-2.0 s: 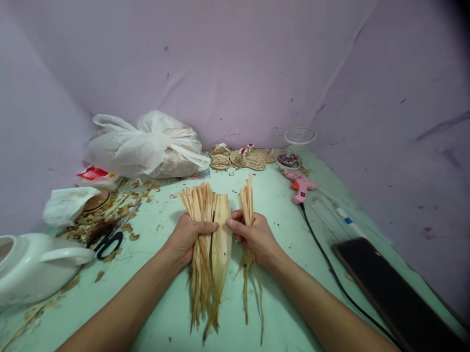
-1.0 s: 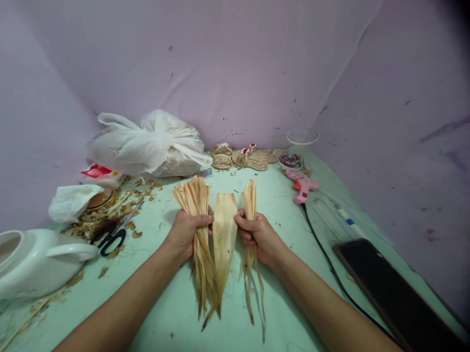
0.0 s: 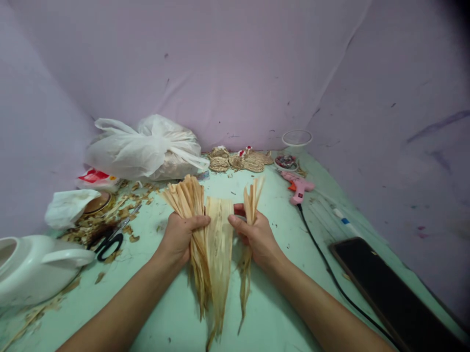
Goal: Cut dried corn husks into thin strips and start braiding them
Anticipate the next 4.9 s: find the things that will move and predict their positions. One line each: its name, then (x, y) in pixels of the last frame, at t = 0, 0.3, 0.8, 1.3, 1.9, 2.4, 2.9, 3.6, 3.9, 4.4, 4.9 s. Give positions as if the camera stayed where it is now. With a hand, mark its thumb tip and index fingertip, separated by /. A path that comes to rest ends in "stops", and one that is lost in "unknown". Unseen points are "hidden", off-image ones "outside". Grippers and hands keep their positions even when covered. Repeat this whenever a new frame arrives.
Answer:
thick bundle of dried corn husks: (198, 233) (197, 233) (201, 243) (202, 245) (201, 246) (193, 239) (185, 235) (200, 244) (200, 247) (195, 243) (179, 231)
slim bundle of corn husk strips: (248, 237) (247, 237) (242, 240) (242, 242) (238, 242) (241, 232) (360, 210) (240, 243) (239, 244) (241, 239) (339, 205)
left hand: (213, 219)/(209, 208) (212, 219)/(210, 209) (221, 230)/(221, 216) (223, 232)/(221, 218) (223, 235)/(224, 218) (214, 227)/(218, 215) (201, 215)/(201, 206) (222, 232)/(219, 218) (223, 237)/(224, 221) (217, 229)/(220, 218) (196, 218)/(195, 209)
right hand: (229, 217)/(234, 212) (227, 221)/(234, 225) (221, 229)/(232, 235) (220, 231)/(230, 237) (221, 233)/(218, 233) (233, 213)/(232, 221) (302, 189)/(297, 201) (219, 234)/(231, 236) (225, 237)/(231, 238) (230, 219)/(225, 231) (337, 170)/(313, 178)

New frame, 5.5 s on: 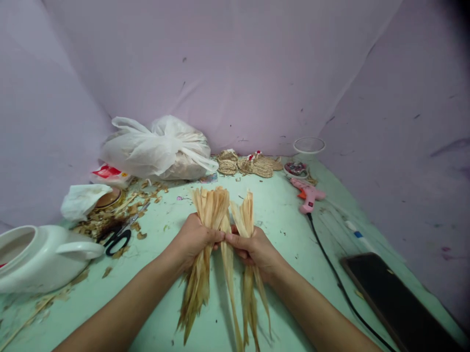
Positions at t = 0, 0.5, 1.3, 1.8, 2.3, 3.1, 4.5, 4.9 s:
thick bundle of dried corn husks: (204, 248) (211, 253) (193, 237) (188, 237) (197, 242) (217, 253) (218, 261) (219, 260)
slim bundle of corn husk strips: (248, 254) (246, 254) (317, 252) (451, 277) (267, 283) (264, 249) (263, 257) (262, 257)
left hand: (229, 238)/(228, 228) (225, 246)/(228, 241) (199, 211)/(201, 208) (189, 210)/(197, 207) unknown
right hand: (224, 235)/(230, 237) (231, 244)/(235, 247) (310, 221)/(313, 220) (373, 234)/(350, 229) (234, 265)/(241, 250) (246, 233)/(246, 239) (238, 234)/(243, 246) (236, 236)/(242, 246)

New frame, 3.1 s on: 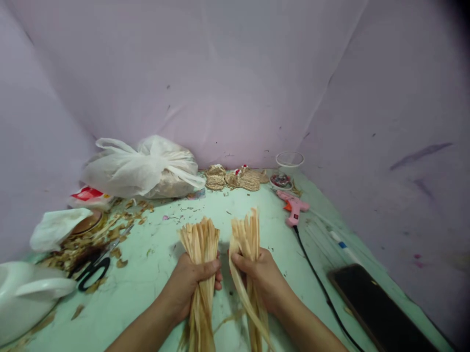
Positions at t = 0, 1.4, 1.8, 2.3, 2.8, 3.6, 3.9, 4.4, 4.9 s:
thick bundle of dried corn husks: (203, 279) (204, 288) (206, 287) (206, 288) (206, 291) (208, 294) (206, 292) (207, 293) (205, 289)
slim bundle of corn husk strips: (250, 271) (249, 280) stops
left hand: (224, 264)/(221, 259) (223, 264)/(226, 259) (221, 263)/(225, 260) (221, 260)/(222, 248) (220, 270)/(228, 255) (224, 273)/(226, 255) (220, 270)/(224, 251) (221, 275)/(229, 252) (212, 270)/(224, 246)
right hand: (231, 255)/(233, 261) (223, 256)/(230, 268) (222, 258)/(230, 269) (228, 257)/(240, 267) (228, 255)/(233, 266) (224, 262)/(231, 268) (223, 263)/(230, 257) (228, 260)/(233, 261) (231, 260)/(236, 261)

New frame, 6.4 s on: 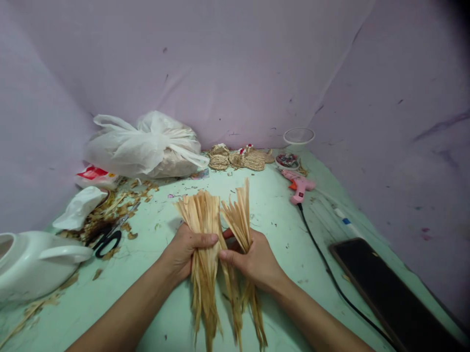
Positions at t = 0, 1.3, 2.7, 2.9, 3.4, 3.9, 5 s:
thick bundle of dried corn husks: (205, 256) (204, 250) (211, 264) (212, 262) (196, 251) (210, 260) (194, 250)
slim bundle of corn husk strips: (246, 252) (250, 247) (246, 257) (246, 256) (310, 234) (248, 258) (311, 238)
left hand: (222, 240)/(221, 220) (210, 228)/(211, 215) (228, 251)/(227, 230) (228, 250)/(229, 232) (209, 231)/(206, 222) (229, 243)/(230, 233) (212, 227)/(205, 225)
right hand: (220, 251)/(226, 240) (238, 220)/(236, 231) (225, 252)/(224, 242) (229, 251)/(232, 248) (302, 208)/(298, 213) (220, 243)/(226, 243) (303, 201)/(294, 202)

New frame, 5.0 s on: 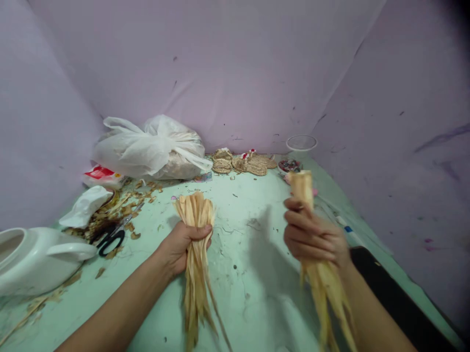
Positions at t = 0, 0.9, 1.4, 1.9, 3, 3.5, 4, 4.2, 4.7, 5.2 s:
thick bundle of dried corn husks: (197, 252) (215, 264) (215, 267) (204, 258) (206, 259) (203, 264) (182, 256) (171, 235) (178, 237) (78, 223)
slim bundle of corn husk strips: (314, 244) (253, 260) (249, 263) (256, 256) (256, 259) (262, 259) (284, 233) (293, 231) (271, 256) (246, 271)
left hand: (215, 230)/(208, 227) (235, 247)/(236, 239) (237, 255)/(236, 248) (224, 240)/(218, 237) (226, 238)/(219, 243) (231, 246)/(223, 241) (212, 253)/(210, 247) (200, 228)/(197, 220) (210, 229)/(202, 223) (138, 207)/(128, 196)
right hand: (307, 208)/(297, 208) (227, 245)/(237, 252) (227, 253)/(238, 262) (242, 239)/(239, 245) (235, 239)/(244, 244) (240, 232)/(243, 237) (273, 211)/(279, 213) (286, 205)/(292, 211) (242, 255)/(251, 249) (230, 284)/(229, 291)

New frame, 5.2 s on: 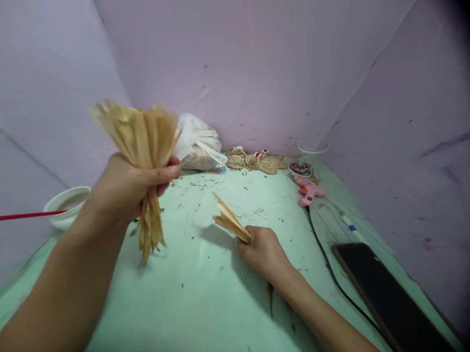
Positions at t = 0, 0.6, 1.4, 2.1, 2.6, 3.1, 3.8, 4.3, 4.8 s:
thick bundle of dried corn husks: (145, 173) (178, 176) (216, 227) (227, 228) (226, 228) (230, 231) (216, 225) stops
slim bundle of corn husk strips: (251, 244) (252, 264) (271, 249) (264, 231) (263, 231) (261, 234) (264, 233) (260, 232) (264, 233)
left hand: (181, 169)/(173, 163) (215, 174)/(206, 169) (248, 201)/(241, 200) (246, 216)/(243, 210) (242, 213)/(240, 206) (250, 222)/(247, 214) (235, 211)/(231, 216) (244, 219)/(244, 214) (236, 216)/(235, 209)
right hand: (236, 254)/(235, 258) (233, 256)/(233, 245) (258, 218)/(263, 227) (247, 212)/(249, 220) (246, 214)/(250, 224) (242, 219)/(250, 227) (250, 212)/(258, 227) (244, 216)/(254, 229) (251, 212)/(256, 223)

